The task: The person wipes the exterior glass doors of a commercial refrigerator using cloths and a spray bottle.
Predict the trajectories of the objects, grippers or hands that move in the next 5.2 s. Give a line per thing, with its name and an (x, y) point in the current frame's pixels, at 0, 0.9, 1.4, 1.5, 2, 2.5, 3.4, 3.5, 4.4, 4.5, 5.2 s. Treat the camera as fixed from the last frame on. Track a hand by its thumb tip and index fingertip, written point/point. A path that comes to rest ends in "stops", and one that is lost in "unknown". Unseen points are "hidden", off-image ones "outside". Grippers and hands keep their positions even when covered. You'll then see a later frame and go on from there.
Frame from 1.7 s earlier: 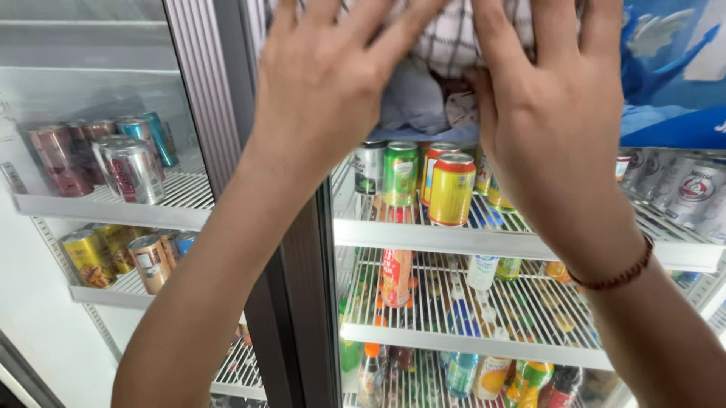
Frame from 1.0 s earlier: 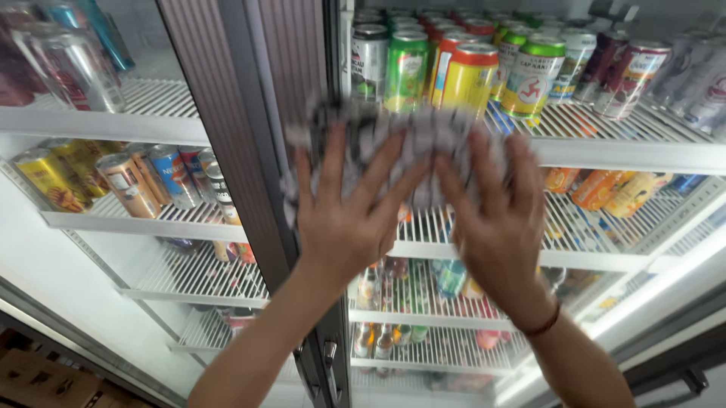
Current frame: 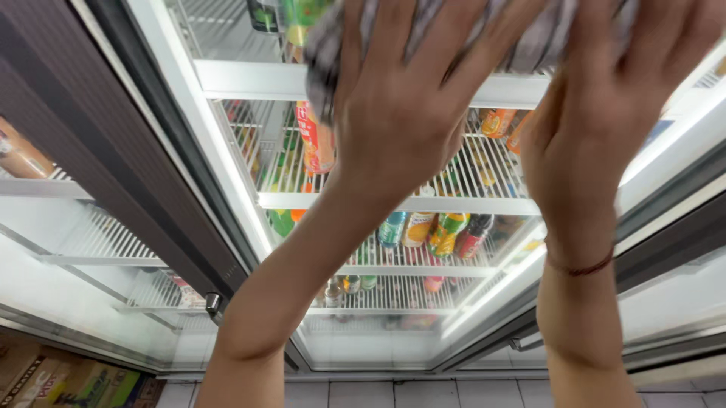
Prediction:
white checkered cloth: (488, 34) (534, 228) (698, 117) (706, 134) (531, 285) (476, 295) (403, 323) (395, 300) (376, 267) (383, 241) (383, 339)
left hand: (434, 106)/(483, 63) (508, 248)/(548, 231) (699, 149)/outside (683, 181)/(725, 156) (532, 301)/(555, 288) (467, 306)/(493, 296) (391, 331)/(405, 320) (384, 314)/(405, 303) (379, 290)/(385, 268) (400, 285)/(402, 260) (389, 338)/(394, 332)
right hand: (563, 112)/(557, 56) (559, 235)/(557, 223) outside (723, 188)/outside (536, 295)/(562, 287) (481, 308)/(486, 295) (415, 333)/(411, 322) (412, 314)/(411, 301) (401, 278)/(392, 268) (416, 261)/(409, 245) (419, 362)/(405, 357)

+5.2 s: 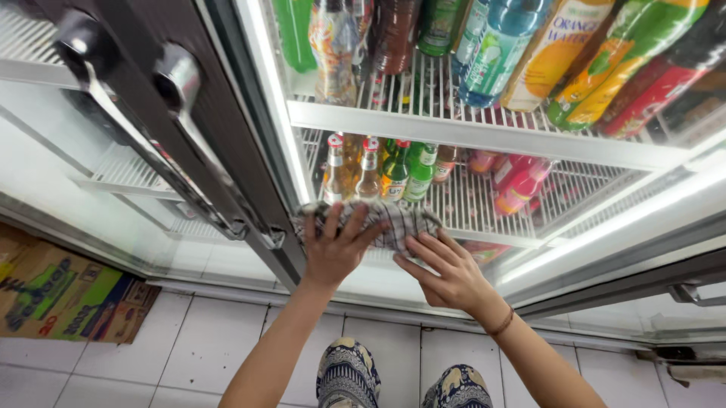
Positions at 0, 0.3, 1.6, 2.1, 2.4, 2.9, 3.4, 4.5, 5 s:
white checkered cloth: (372, 223) (498, 86) (593, 245) (674, 237) (473, 289) (506, 263) (478, 162) (349, 252) (307, 284)
left hand: (382, 223)/(390, 207) (478, 169)/(508, 144) (570, 248)/(645, 266) (627, 240)/(701, 264) (465, 297)/(502, 303) (500, 277)/(533, 273) (429, 202)/(456, 191) (330, 252)/(324, 253) (314, 284)/(302, 272)
right hand: (424, 265)/(404, 254) (549, 297)/(552, 270) (657, 310)/(677, 294) (641, 335)/(683, 333) (590, 332)/(627, 326) (536, 312)/(559, 302) (483, 305)/(497, 292) (391, 295)/(392, 281) (356, 305)/(354, 290)

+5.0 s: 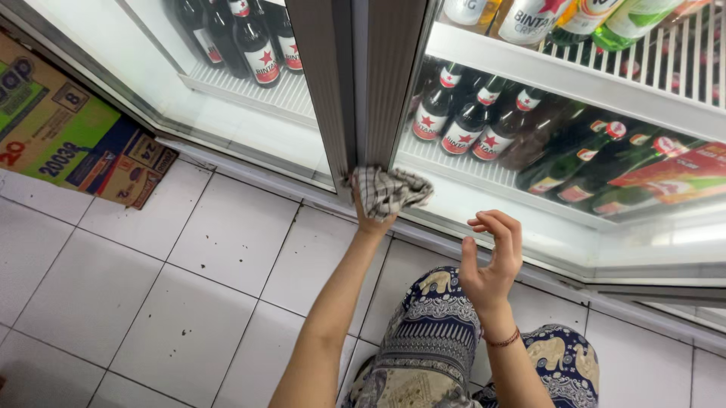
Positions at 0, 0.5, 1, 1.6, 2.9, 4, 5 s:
white checkered cloth: (388, 190) (522, 66) (419, 229) (525, 249) (507, 252) (454, 169) outside
left hand: (396, 192)/(386, 174) (507, 141)/(505, 93) (406, 215)/(438, 229) (507, 248)/(545, 254) (506, 259)/(541, 265) (435, 171)/(442, 161) outside
right hand: (470, 235)/(478, 216) (489, 264)/(498, 245) (532, 274)/(547, 256) (585, 302)/(608, 289) (611, 348)/(634, 338) (473, 263)/(477, 245) outside

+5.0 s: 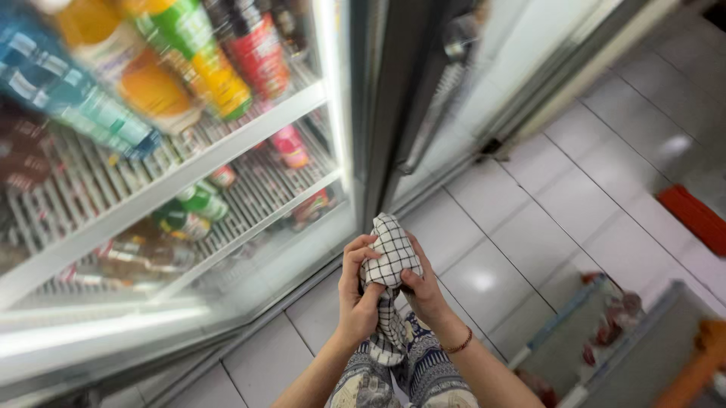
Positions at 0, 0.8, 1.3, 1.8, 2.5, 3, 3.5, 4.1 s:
white checkered cloth: (388, 261) outside outside outside outside (680, 396) outside outside
left hand: (379, 284)/(379, 257) outside outside outside outside outside outside unknown
right hand: (406, 271)/(396, 233) outside outside outside outside (711, 385)/outside outside outside

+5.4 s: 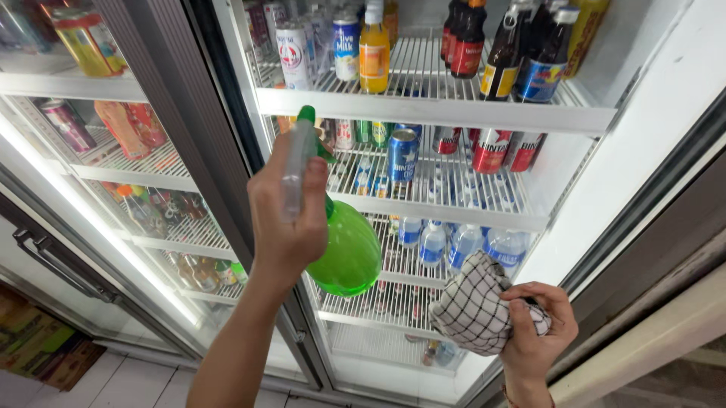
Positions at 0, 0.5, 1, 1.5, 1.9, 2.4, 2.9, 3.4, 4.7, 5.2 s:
white checkered cloth: (482, 306) (511, 334) (469, 350) (474, 352) (557, 372) (480, 351) outside outside hidden hidden
green spray bottle: (335, 232) (438, 352) (367, 369) (380, 406) outside outside outside outside hidden hidden
left hand: (317, 163)/(321, 138) (454, 306)/(449, 272) (359, 322)/(361, 300) (388, 363)/(384, 339) (479, 401)/(469, 376) (388, 378)/(374, 389) outside outside unknown
right hand: (517, 296)/(525, 290) (560, 333)/(568, 336) (514, 350)/(522, 347) (516, 348)/(523, 344) (591, 361)/(597, 357) (483, 327)/(487, 321) (361, 366)/(363, 360) outside unknown

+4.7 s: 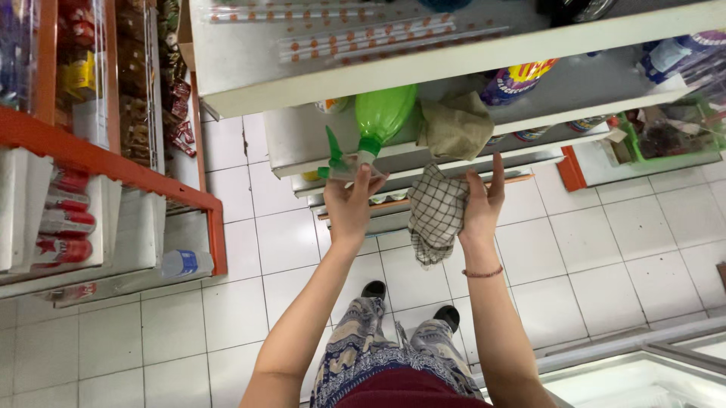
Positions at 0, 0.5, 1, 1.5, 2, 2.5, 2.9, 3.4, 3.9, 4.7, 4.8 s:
white checkered cloth: (436, 212) (440, 206) (451, 197) (471, 79) (471, 85) (557, 139) (557, 139) hidden hidden hidden hidden
olive green cloth: (456, 125) (455, 136) (499, 167) (544, 179) (526, 181) (590, 315) outside outside outside hidden hidden
left hand: (363, 166)/(368, 166) (365, 173)/(378, 176) (440, 225)/(411, 176) (458, 125)/(448, 90) (461, 138)/(471, 101) (616, 287)/(632, 275) outside outside outside unknown
right hand: (468, 174)/(490, 153) (475, 160)/(467, 152) (519, 174)/(520, 157) (574, 184)/(578, 167) (561, 191)/(561, 171) (660, 339)/(680, 337) outside outside outside unknown

